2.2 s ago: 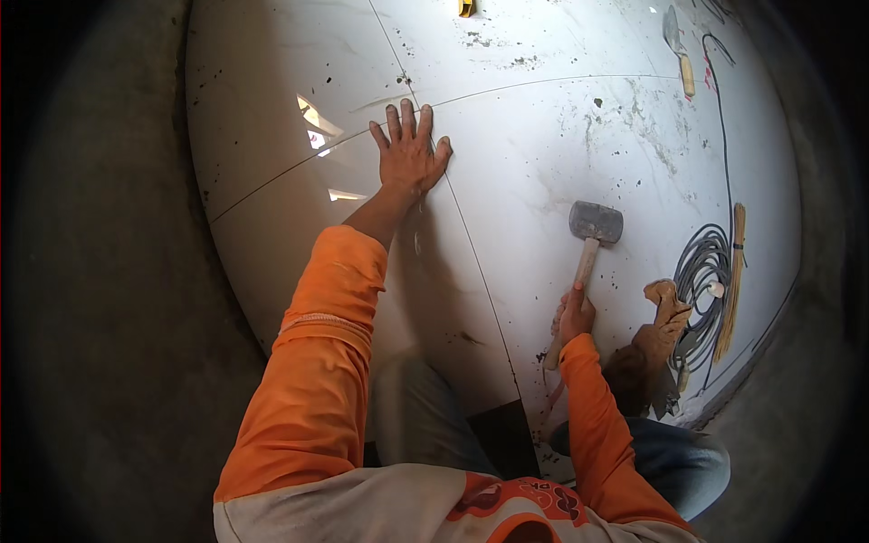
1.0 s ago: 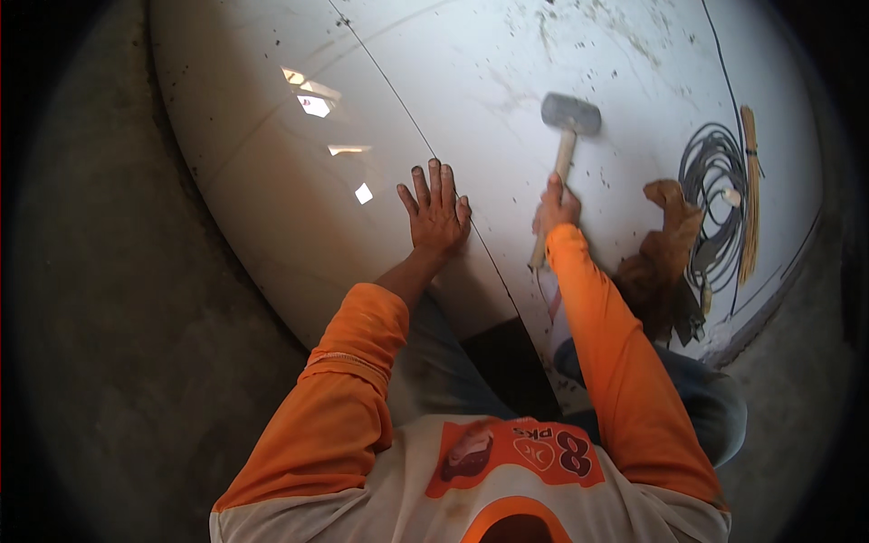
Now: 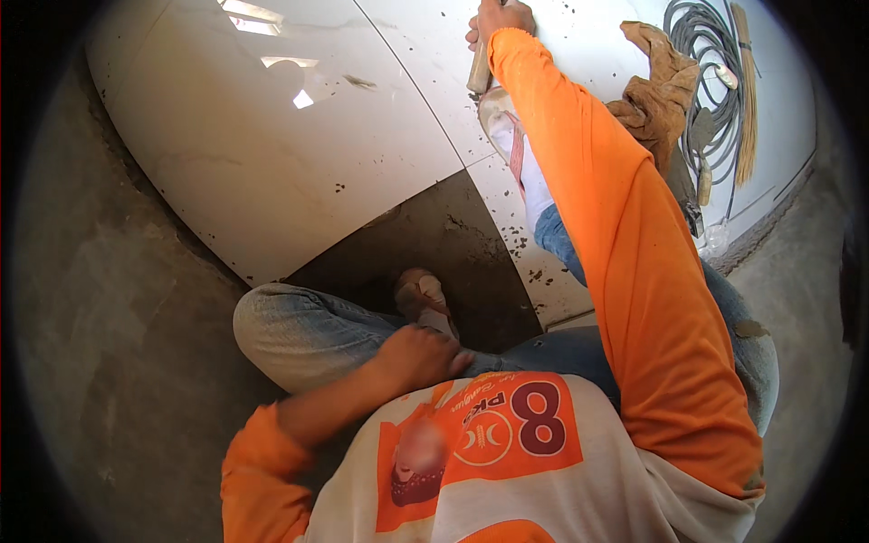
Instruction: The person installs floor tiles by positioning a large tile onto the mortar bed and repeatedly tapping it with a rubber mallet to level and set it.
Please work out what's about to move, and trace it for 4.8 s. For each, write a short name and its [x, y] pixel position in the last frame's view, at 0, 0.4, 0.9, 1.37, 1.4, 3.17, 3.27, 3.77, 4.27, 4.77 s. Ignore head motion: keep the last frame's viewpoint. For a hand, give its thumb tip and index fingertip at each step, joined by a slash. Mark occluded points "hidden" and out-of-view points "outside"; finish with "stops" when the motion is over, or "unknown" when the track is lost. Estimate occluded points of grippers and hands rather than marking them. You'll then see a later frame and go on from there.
rubber mallet with wooden handle: [482, 61] [472, 59] [479, 63] outside outside outside outside [244, 261] [264, 245] [316, 145]
left hand: [459, 364]/[456, 344] [463, 189]/[466, 146] [448, 198]/[462, 159] [312, 129]/[291, 96] [287, 130]/[262, 101] [347, 389]/[357, 381] [289, 365]/[320, 347] [242, 212]/[210, 202] [225, 216]/[200, 217] [220, 213]/[194, 213]
right hand: outside/[479, 11] outside/[470, 6] outside/[479, 6] outside/[498, 12] outside/[500, 12] outside/[478, 13] [451, 12]/[466, 25] [305, 269]/[335, 235] [333, 238]/[363, 224] [318, 226]/[356, 220]

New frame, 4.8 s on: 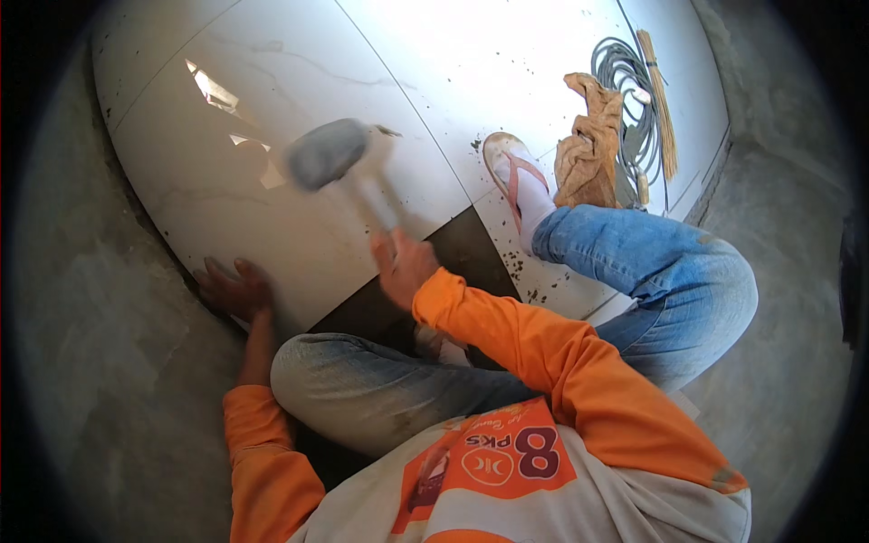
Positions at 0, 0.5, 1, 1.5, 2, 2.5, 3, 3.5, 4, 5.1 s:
rubber mallet with wooden handle: [356, 183] [369, 201] [364, 228] [342, 246] [354, 186] [457, 97] [485, 102] [353, 132] [282, 138] [283, 151]
left hand: [231, 263]/[200, 263] [239, 254]/[207, 255] [232, 253]/[203, 253] [206, 253]/[193, 271] [206, 259]/[201, 273] [218, 249]/[198, 266] [425, 153]/[422, 131] [236, 99]/[205, 91] [238, 52]/[211, 35] [227, 51]/[200, 38]
right hand: [365, 255]/[389, 255] [382, 249]/[410, 245] [389, 252]/[417, 250] [389, 262]/[410, 258] [377, 252]/[396, 255] [453, 145]/[459, 155] [488, 138]/[470, 159] [399, 175]/[407, 185] [329, 124]/[350, 113] [325, 129]/[355, 124]

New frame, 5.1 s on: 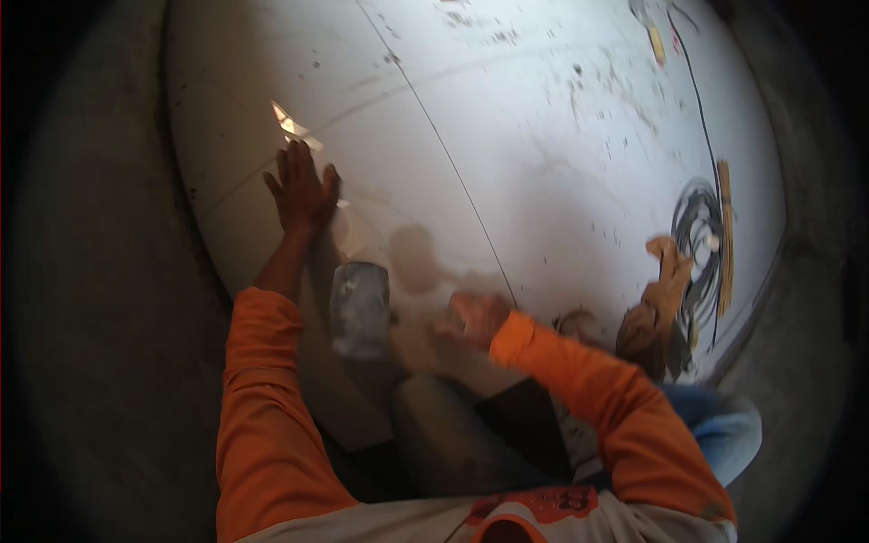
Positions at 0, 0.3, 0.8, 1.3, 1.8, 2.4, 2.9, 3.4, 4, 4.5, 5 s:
rubber mallet with wooden handle: [391, 315] [380, 322] [345, 216] [364, 195] [365, 214] [363, 286] [403, 266] [405, 272] [440, 328] [383, 277] [392, 219]
left hand: [330, 170]/[300, 144] [308, 172]/[282, 145] [272, 195]/[241, 181] [286, 192]/[251, 177] [284, 195]/[248, 178] [299, 196]/[277, 167] [298, 200]/[280, 167] [298, 199]/[278, 167] [324, 197]/[307, 160] stops
right hand: [434, 310]/[458, 296] [436, 324]/[459, 315] [384, 278]/[410, 285] [382, 256]/[415, 250] [385, 259]/[419, 262] [384, 281]/[406, 257] [408, 255]/[432, 232] [412, 258]/[437, 241] [448, 293]/[466, 265] [426, 294]/[447, 265] [448, 256]/[460, 249]

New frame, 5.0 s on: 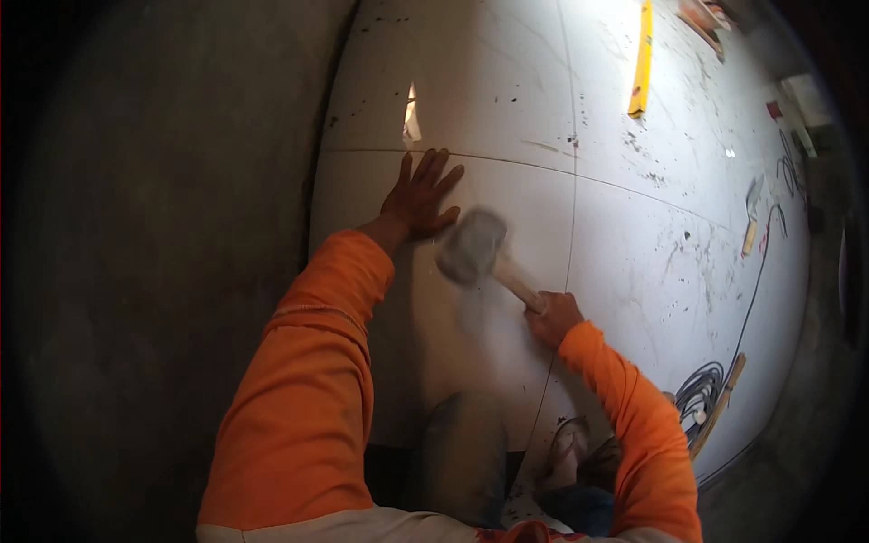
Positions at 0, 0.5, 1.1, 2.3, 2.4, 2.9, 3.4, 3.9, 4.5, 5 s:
rubber mallet with wooden handle: [500, 267] [503, 315] [503, 298] [655, 214] [636, 237] [533, 275] [654, 345] [647, 358] [635, 342] [646, 331]
left hand: [455, 211]/[461, 169] [462, 208]/[465, 166] [452, 207]/[460, 163] [425, 176]/[403, 141] [421, 186]/[406, 146] [419, 186]/[405, 146] [531, 188]/[504, 150] [614, 364]/[631, 325] [375, 505]/[368, 490] [311, 494]/[314, 470]
right hand: [527, 324]/[537, 324] [540, 328]/[544, 324] [529, 330]/[534, 325] [619, 272]/[609, 266] [604, 287]/[582, 287] [524, 310]/[519, 327] [646, 367]/[624, 386] [635, 375]/[612, 391] [618, 351]/[597, 372] [630, 332]/[609, 342]

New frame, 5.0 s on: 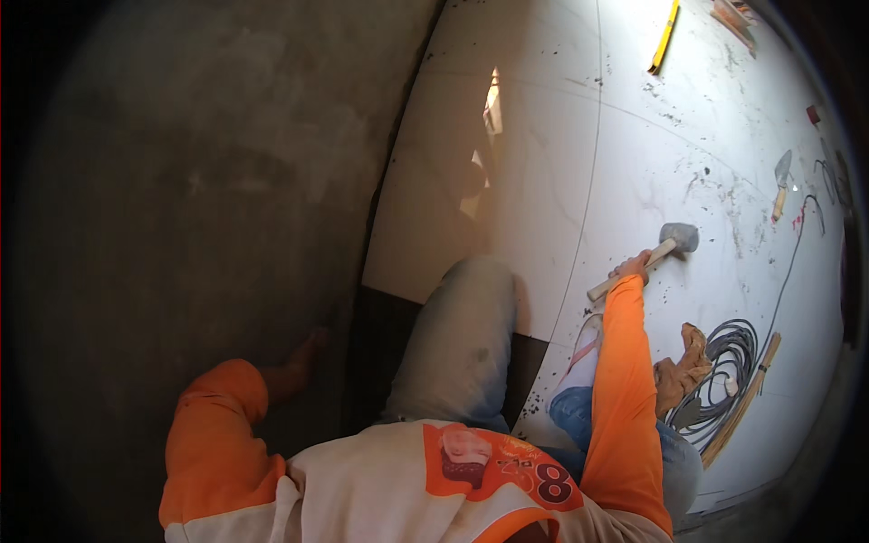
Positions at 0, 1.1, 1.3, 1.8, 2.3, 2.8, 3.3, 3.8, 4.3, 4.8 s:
rubber mallet with wooden handle: [663, 250] [441, 188] [428, 157] [467, 183] [488, 188] [515, 175] [492, 168] [498, 152] [507, 130] [507, 145]
left hand: [314, 365]/[327, 341] [413, 200]/[394, 173] [405, 201]/[386, 175] [430, 218]/[419, 183] [431, 220]/[422, 186] [438, 216]/[440, 186] [444, 227]/[444, 194] stops
right hand: [646, 246]/[628, 259] [453, 211]/[477, 213] [441, 193]/[461, 209] [469, 209]/[490, 218] [487, 202]/[499, 221] [515, 205]/[528, 227] [497, 198]/[517, 222] [497, 188]/[510, 214] [507, 175]/[518, 202] [509, 168]/[514, 200]

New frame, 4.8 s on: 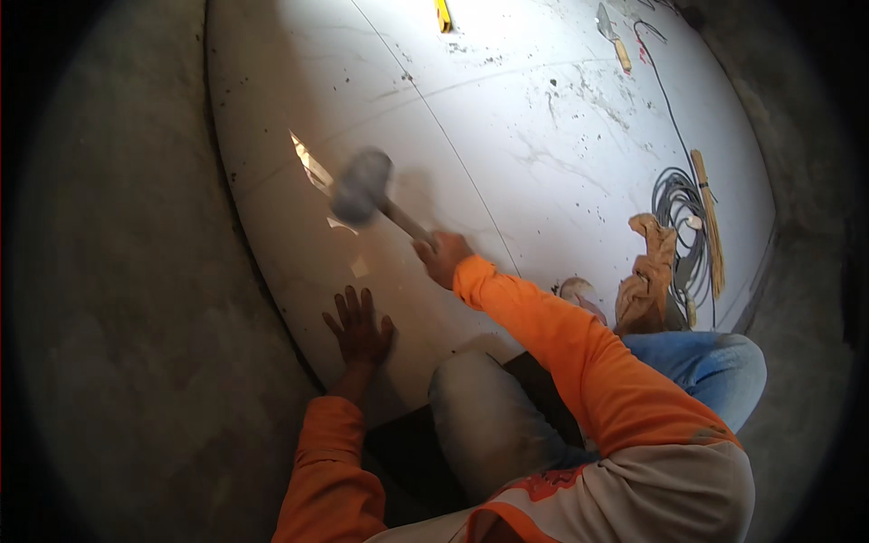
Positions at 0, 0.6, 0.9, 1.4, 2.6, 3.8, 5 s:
rubber mallet with wooden handle: [386, 206] [379, 176] [384, 189] [413, 201] [448, 150] [439, 170] [443, 235]
right hand: [408, 229]/[429, 248] [415, 217]/[441, 233] [425, 227]/[449, 234] [432, 221]/[453, 230] [450, 179]/[467, 189] [445, 204]/[461, 196] [477, 249]/[484, 246]

